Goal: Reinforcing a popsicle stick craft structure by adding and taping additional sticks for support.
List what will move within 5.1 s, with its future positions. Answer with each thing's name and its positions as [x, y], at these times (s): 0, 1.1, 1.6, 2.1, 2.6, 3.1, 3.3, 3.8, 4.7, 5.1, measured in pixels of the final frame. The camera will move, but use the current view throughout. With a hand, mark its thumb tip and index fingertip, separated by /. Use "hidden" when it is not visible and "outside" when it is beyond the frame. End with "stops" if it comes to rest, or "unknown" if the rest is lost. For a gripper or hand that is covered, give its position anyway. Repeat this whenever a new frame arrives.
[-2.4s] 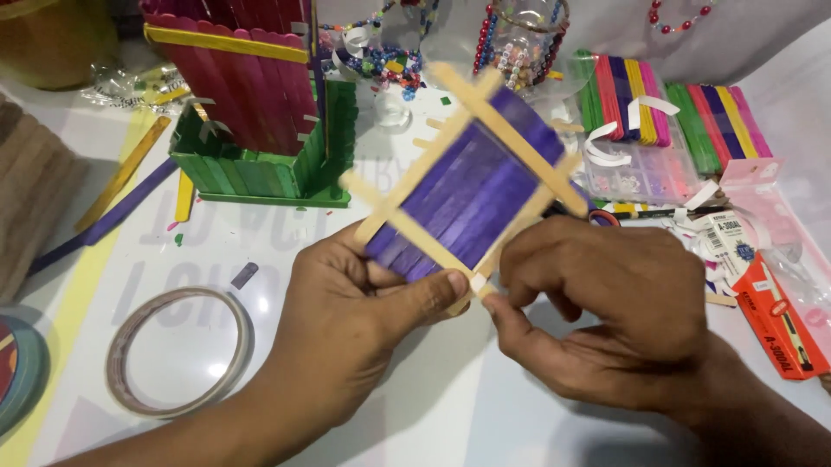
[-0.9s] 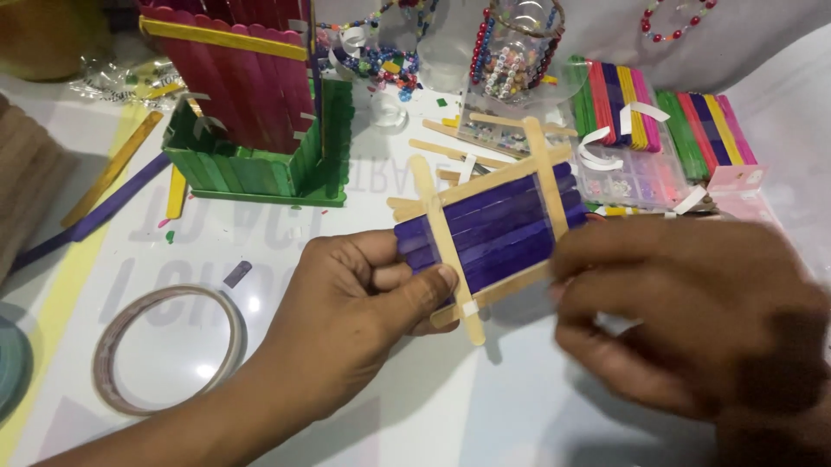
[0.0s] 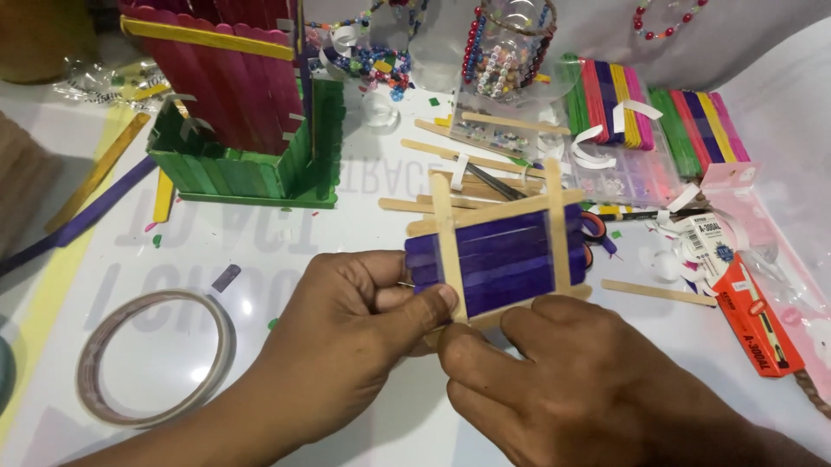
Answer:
purple popsicle stick panel with plain wooden frame: [500, 259] [496, 251] [481, 215] [479, 217] [486, 216] [485, 221] [486, 225] [490, 236] [494, 233] [481, 225]
left hand: [455, 295]/[485, 284] [451, 289]/[482, 277] [434, 270]/[463, 239] [439, 274]/[466, 246] [442, 275]/[466, 256] [442, 275]/[468, 258] [444, 279]/[462, 281] [445, 286]/[449, 310] [439, 280]/[463, 262] [433, 283]/[467, 271]
right hand: [461, 364]/[493, 384] [466, 359]/[492, 368] [466, 346]/[548, 362] [463, 346]/[489, 351] [473, 352]/[498, 359] [463, 353]/[518, 351] [458, 348]/[495, 338] [470, 356]/[483, 355] [466, 362]/[483, 355] [473, 359]/[499, 374]

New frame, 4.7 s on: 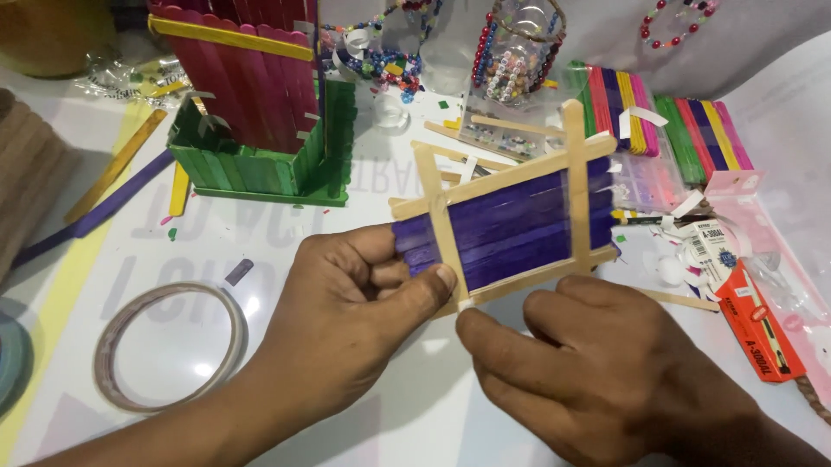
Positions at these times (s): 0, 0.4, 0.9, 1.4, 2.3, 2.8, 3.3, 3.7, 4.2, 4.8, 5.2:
purple popsicle stick panel with plain wooden frame: [506, 230] [495, 221] [492, 214] [483, 226] [500, 260] [493, 243] [492, 255] [491, 269] [495, 285] [502, 289] [495, 277]
left hand: [452, 274]/[475, 258] [448, 276]/[481, 266] [451, 286]/[487, 274] [455, 272]/[418, 322] [476, 296]/[497, 304] [464, 281]/[475, 306] [468, 293]/[494, 293] [468, 285]/[487, 310] [472, 287]/[435, 349] [482, 305]/[518, 307] [472, 287]/[506, 300]
right hand: [478, 353]/[495, 347] [486, 350]/[510, 366] [485, 347]/[505, 361] [461, 355]/[509, 356] [474, 361]/[450, 341] [484, 370]/[516, 347] [497, 361]/[475, 338] [491, 351]/[474, 328] [477, 355]/[488, 346] [478, 373]/[492, 372] [482, 395]/[548, 388]

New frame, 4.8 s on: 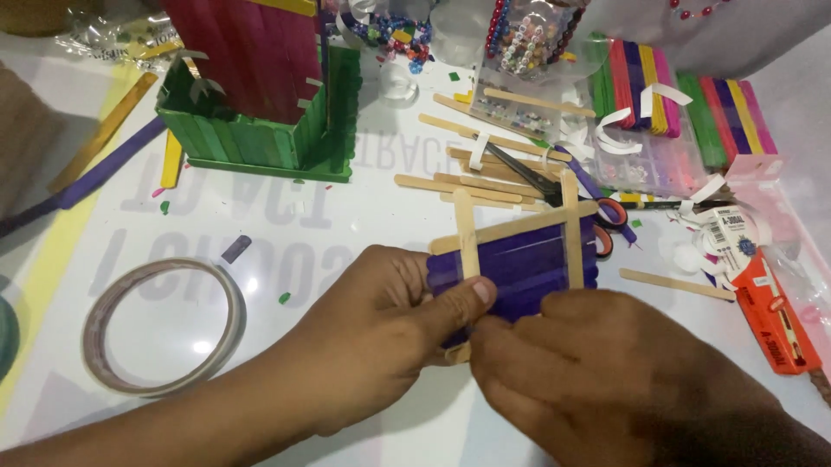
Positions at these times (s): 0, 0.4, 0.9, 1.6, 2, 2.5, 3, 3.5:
purple popsicle stick panel with plain wooden frame: [515, 274] [510, 261] [505, 257] [504, 246] [501, 241] [509, 236] [510, 227] [494, 229]
left hand: [494, 291]/[531, 293] [484, 271]/[519, 285] [486, 273]/[519, 281] [483, 273]/[509, 276] [480, 270]/[497, 280] [481, 270]/[460, 301] [487, 266]/[509, 266] [472, 261]/[506, 255]
right hand: [488, 362]/[502, 360] [494, 385]/[565, 380] [493, 359]/[463, 335] [506, 357]/[476, 325] [494, 348]/[471, 325] [495, 343]/[506, 347] [504, 344]/[520, 354] [497, 320]/[483, 303]

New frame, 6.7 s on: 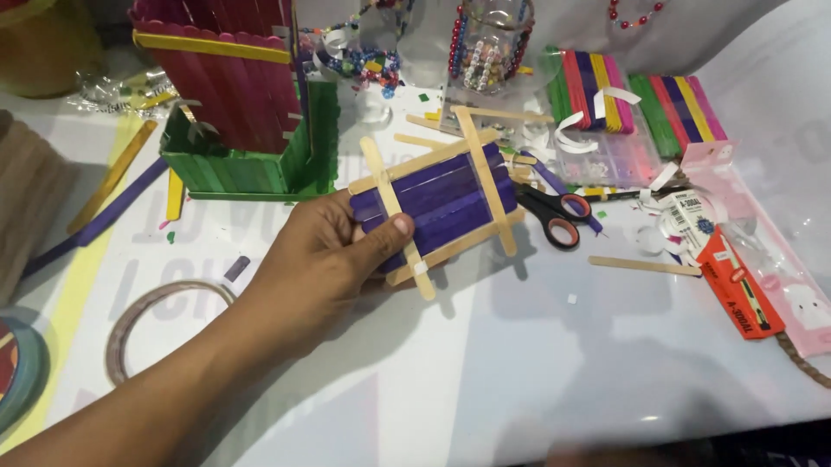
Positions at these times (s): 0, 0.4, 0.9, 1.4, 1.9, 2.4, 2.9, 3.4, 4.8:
purple popsicle stick panel with plain wooden frame: [435, 206] [420, 214] [441, 209] [449, 217] [441, 199] [444, 219] [462, 257] [471, 246] [440, 364]
left hand: [412, 220]/[434, 203] [405, 219]/[433, 188] [418, 222]/[443, 218] [422, 227]/[432, 234] [416, 217]/[445, 193] [430, 234]/[439, 245] [444, 257]/[440, 278] [440, 247]/[473, 234] [428, 330]/[424, 314]
right hand: outside [407, 300]/[442, 276] [425, 272]/[450, 292] [415, 300]/[470, 320] [450, 282]/[456, 279] [432, 278]/[434, 275] [431, 331]/[450, 326] [458, 318]/[455, 297] [481, 283]/[464, 272]

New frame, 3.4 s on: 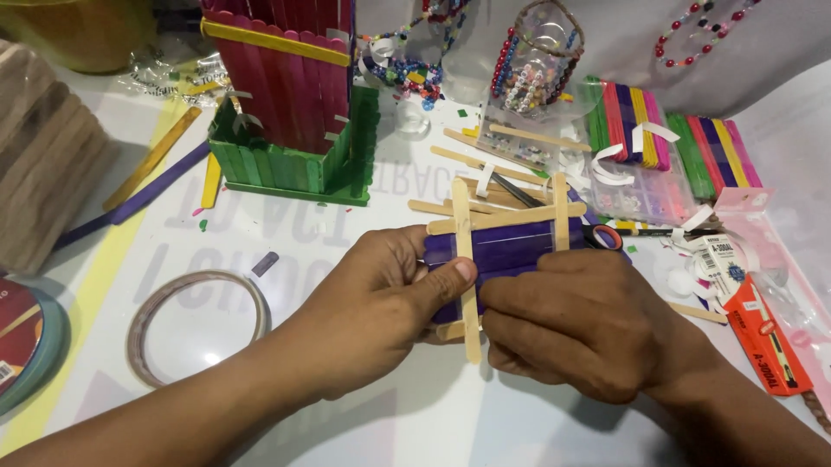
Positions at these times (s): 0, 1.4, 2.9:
purple popsicle stick panel with plain wooden frame: [509, 267] [464, 386] [453, 314]
left hand: [477, 265]/[509, 256] [452, 349]/[448, 331] [357, 106]/[352, 135]
right hand: [491, 341]/[489, 318] [515, 307]/[500, 294] [533, 252]/[506, 173]

